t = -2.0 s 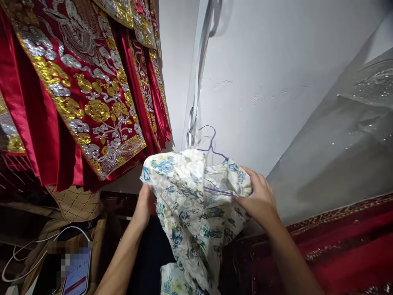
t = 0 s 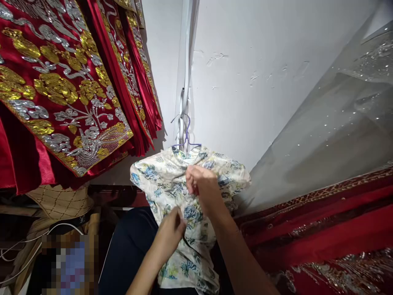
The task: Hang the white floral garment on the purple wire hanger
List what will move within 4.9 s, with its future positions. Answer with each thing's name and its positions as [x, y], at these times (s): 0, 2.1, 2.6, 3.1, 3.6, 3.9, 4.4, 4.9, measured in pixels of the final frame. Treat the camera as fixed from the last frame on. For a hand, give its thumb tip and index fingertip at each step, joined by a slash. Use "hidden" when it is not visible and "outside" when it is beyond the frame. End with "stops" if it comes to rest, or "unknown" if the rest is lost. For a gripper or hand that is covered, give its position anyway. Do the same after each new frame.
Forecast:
white floral garment: [187, 205] [187, 239] [201, 251] [238, 238] [173, 227] [188, 231] [178, 231] [177, 229]
purple wire hanger: [187, 147] [187, 147] [187, 147] [187, 147] [186, 158] [198, 163] [191, 161] [191, 161]
left hand: [184, 219]/[183, 221] [216, 283]/[216, 283] [207, 259]/[220, 260] [163, 216]/[164, 216] [127, 216]/[130, 212] [137, 185]/[139, 186] [121, 190]/[125, 196] [152, 159]/[162, 155]

